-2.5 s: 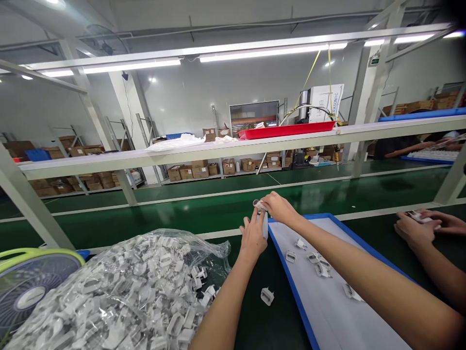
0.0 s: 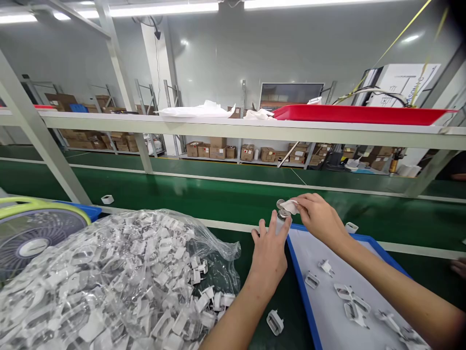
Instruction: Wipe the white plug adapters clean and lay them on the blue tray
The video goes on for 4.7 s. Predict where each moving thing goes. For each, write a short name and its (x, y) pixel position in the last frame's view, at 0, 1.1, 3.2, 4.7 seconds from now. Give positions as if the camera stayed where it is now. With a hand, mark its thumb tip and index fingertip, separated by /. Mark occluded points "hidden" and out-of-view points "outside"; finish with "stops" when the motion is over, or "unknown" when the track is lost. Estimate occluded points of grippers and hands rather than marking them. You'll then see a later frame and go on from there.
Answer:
white wiping cloth: (291, 206) (288, 211) (328, 259) hidden
left hand: (272, 250)/(289, 218) (269, 331)/(284, 313) unknown
right hand: (296, 204)/(294, 203) (291, 217)/(287, 217) (339, 258)/(331, 260) unknown

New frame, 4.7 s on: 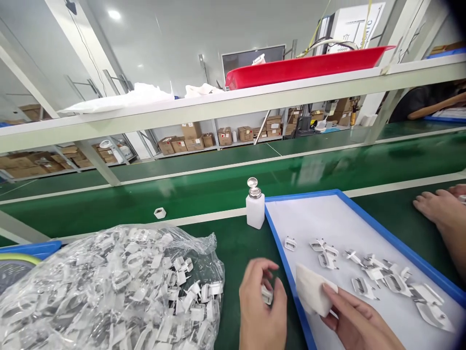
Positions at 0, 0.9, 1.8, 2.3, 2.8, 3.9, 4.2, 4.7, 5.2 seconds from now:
white wiping cloth: hidden (268, 182) (271, 185) (269, 182) (272, 186) (272, 187) (255, 189) (258, 188) (294, 259)
left hand: (276, 275)/(280, 265) (255, 220)/(263, 192) (258, 211)/(260, 191) (260, 210)/(261, 192) (260, 211)/(262, 192) (258, 296)/(248, 271) (264, 302)/(255, 280) (265, 304)/(261, 286) (265, 300)/(268, 286)

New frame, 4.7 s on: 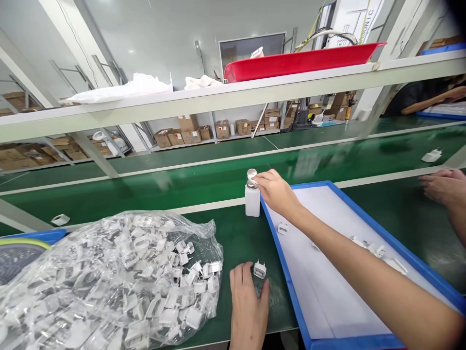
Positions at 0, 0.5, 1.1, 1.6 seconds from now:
white wiping cloth: (254, 179) (284, 240) (268, 264) (281, 277)
white plug adapter: (260, 270) (262, 269) (263, 278) (268, 277)
left hand: (258, 279)/(256, 265) (258, 275)/(261, 264) (250, 284)/(265, 268) (255, 281)/(267, 263)
right hand: (251, 189)/(250, 185) (288, 235)/(277, 241) (285, 293)/(261, 273) (283, 271)/(272, 284)

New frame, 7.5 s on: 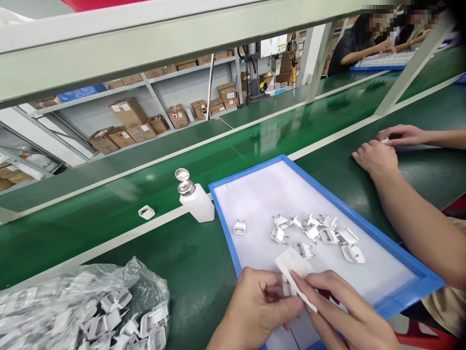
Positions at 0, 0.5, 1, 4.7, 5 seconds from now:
white wiping cloth: (295, 267) hidden hidden (292, 314) (289, 309)
white plug adapter: (288, 286) (282, 275) (269, 278) (214, 306) (213, 310)
left hand: (315, 308)/(314, 310) (302, 291)/(305, 308) (287, 290)/(293, 303) (217, 324)/(205, 287) (205, 326)/(218, 292)

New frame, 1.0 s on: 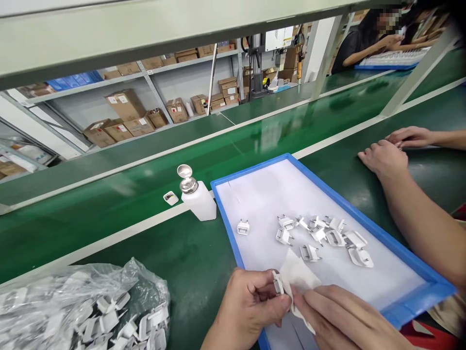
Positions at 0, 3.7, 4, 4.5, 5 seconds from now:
white wiping cloth: hidden (299, 320) (296, 314) (296, 273) (288, 284)
white plug adapter: (279, 284) (216, 308) (216, 313) (273, 284) (275, 279)
left hand: (302, 299)/(304, 311) (220, 327)/(208, 289) (207, 330)/(221, 294) (258, 295)/(275, 273) (263, 292)/(280, 281)

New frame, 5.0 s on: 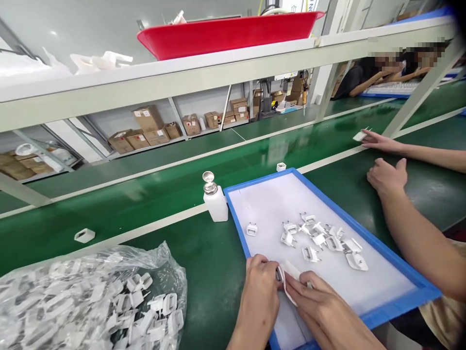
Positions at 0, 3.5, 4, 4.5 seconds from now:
white wiping cloth: (291, 276) hidden hidden (294, 291)
white plug adapter: (280, 275) (286, 298) (286, 320) hidden
left hand: (269, 284)/(284, 277) (300, 317)/(285, 290) (273, 313)/(295, 305) (272, 311)/(291, 295)

